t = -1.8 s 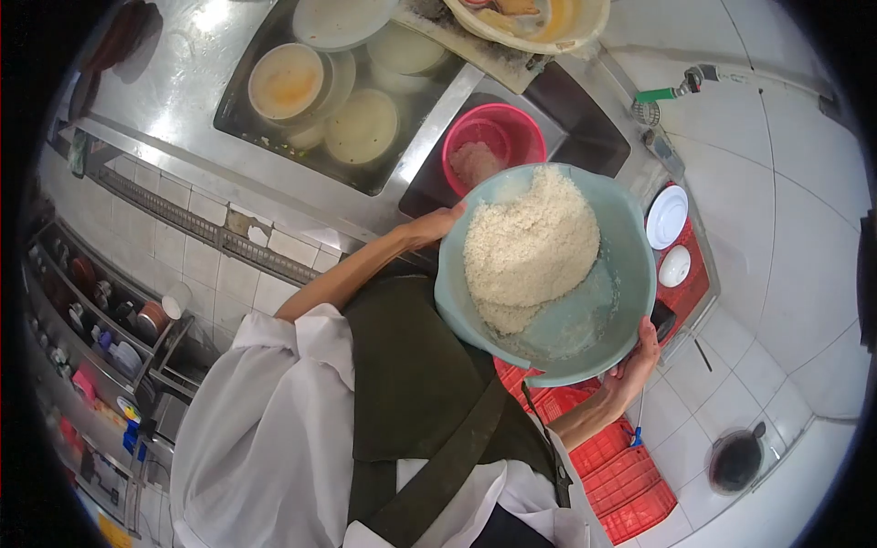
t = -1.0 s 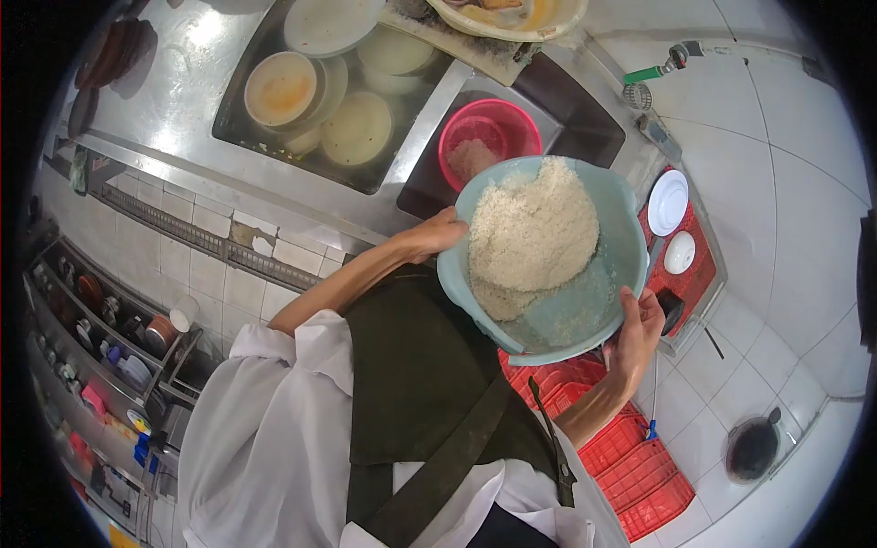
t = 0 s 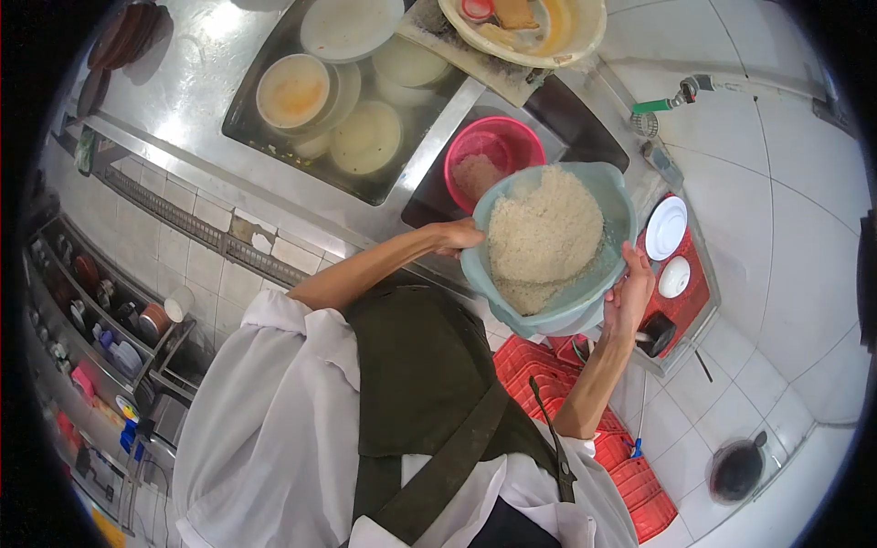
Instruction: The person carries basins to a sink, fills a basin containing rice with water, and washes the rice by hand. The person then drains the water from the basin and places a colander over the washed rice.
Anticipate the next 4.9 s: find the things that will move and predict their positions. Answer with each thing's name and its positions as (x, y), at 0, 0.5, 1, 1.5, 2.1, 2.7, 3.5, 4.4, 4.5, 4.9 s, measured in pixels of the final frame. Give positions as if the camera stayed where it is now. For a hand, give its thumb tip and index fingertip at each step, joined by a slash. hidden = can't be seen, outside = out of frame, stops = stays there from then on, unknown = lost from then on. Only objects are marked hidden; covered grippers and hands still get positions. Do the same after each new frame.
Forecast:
light blue plastic basin of rice: (550, 248) (546, 237) (538, 233) (534, 227) (531, 224) (536, 224) (535, 226) (534, 226) (534, 226) (554, 234)
right hand: (632, 238)/(627, 244) (626, 219)/(622, 223) (605, 200)/(603, 208) (594, 190)/(592, 199) (591, 175)/(588, 182) (604, 186)/(599, 192) (600, 185)/(596, 192) (598, 186)/(593, 191) (599, 188)/(594, 193) (637, 237)/(628, 233)

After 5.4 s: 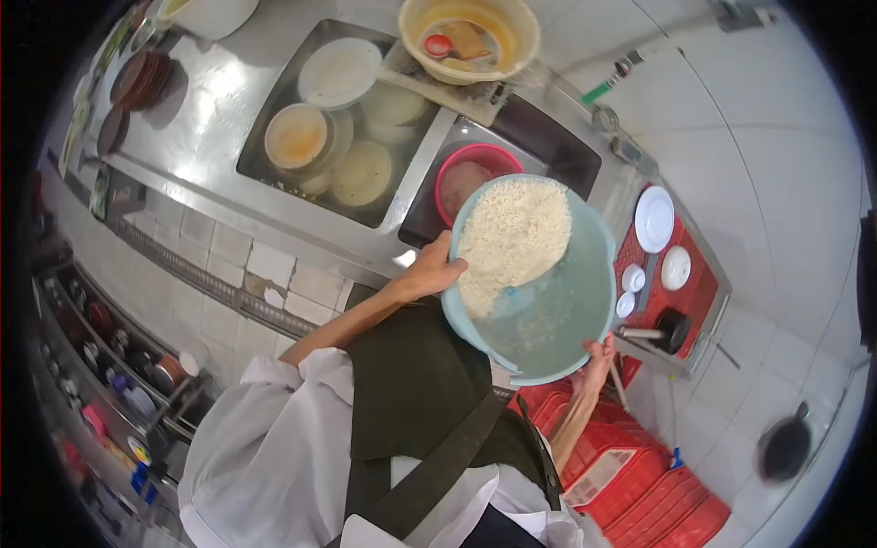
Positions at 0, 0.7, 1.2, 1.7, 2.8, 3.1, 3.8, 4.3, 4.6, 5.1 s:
light blue plastic basin of rice: (529, 279) (495, 319) (494, 330) (495, 332) (496, 330) (496, 330) (505, 340) (485, 307) (427, 281) (390, 267)
left hand: (461, 256)/(457, 239) (440, 296)/(436, 270) (509, 318)/(522, 283) (548, 305)/(573, 280) (553, 282)/(569, 274) (534, 305)/(545, 311) (530, 246)/(516, 247) (447, 209)/(437, 210) (327, 197)/(339, 211) (286, 232)/(288, 244)
right hand: (588, 339)/(596, 326) (525, 394)/(541, 375) (512, 401)/(531, 387) (517, 403)/(531, 392) (516, 402)/(530, 390) (517, 402)/(530, 392) (517, 402)/(529, 394) (529, 353)/(545, 336) (507, 315)/(516, 295) (511, 228)/(505, 225)

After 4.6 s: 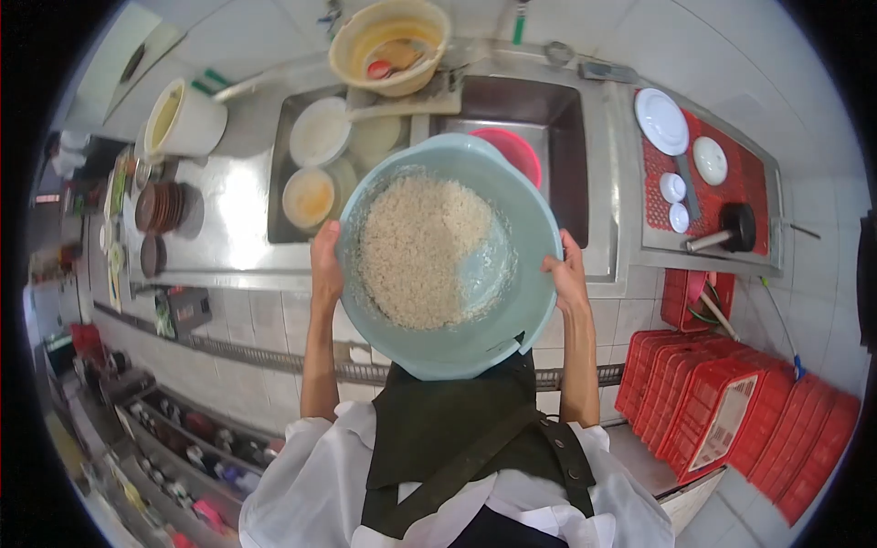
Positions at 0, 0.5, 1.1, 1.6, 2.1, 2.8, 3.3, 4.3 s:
light blue plastic basin of rice: (448, 256) (419, 262) (413, 277) (417, 255) (419, 205) (387, 190) (379, 210) (383, 208)
pink plastic colander: (504, 159) (504, 159) (496, 164) (536, 153) (594, 105) (423, 222) (411, 176) (463, 151)
left hand: (331, 218)/(350, 228) (313, 261)/(322, 274) (302, 292)/(317, 292) (312, 275)/(326, 287) (318, 231)/(335, 238) (315, 224)/(332, 230) stops
right hand: (544, 262)/(544, 239) (517, 184)/(513, 185) (516, 201)/(504, 191) (593, 187)/(582, 182) (703, 168)/(689, 155) (413, 194)/(426, 174) (339, 137)/(376, 119) (465, 86)/(450, 103)

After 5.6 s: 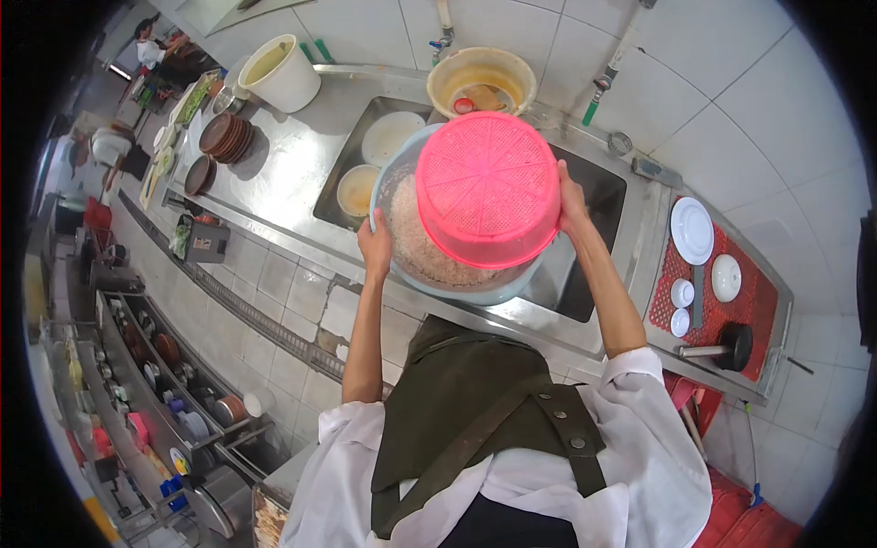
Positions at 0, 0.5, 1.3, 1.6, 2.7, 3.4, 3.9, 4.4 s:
light blue plastic basin of rice: (449, 219) (451, 220) (458, 239) (457, 226) (468, 217) (452, 262) (447, 229) (451, 231)
pink plastic colander: (489, 190) (495, 187) (477, 184) (503, 188) (436, 218) (488, 187) (516, 183) (499, 186)
left hand: (378, 203)/(382, 212) (379, 204)/(381, 211) (381, 207)/(389, 212) (386, 206)/(385, 208) (376, 227)/(363, 213) (381, 233)/(372, 209) (374, 208)/(378, 218) (376, 207)/(382, 219)
right hand: (564, 156)/(541, 167) (571, 155)/(549, 167) (567, 146)/(540, 163) (581, 158)/(558, 173) (419, 295)/(421, 279) (567, 180)/(550, 180) (590, 182)/(568, 182) (582, 173)/(558, 177)

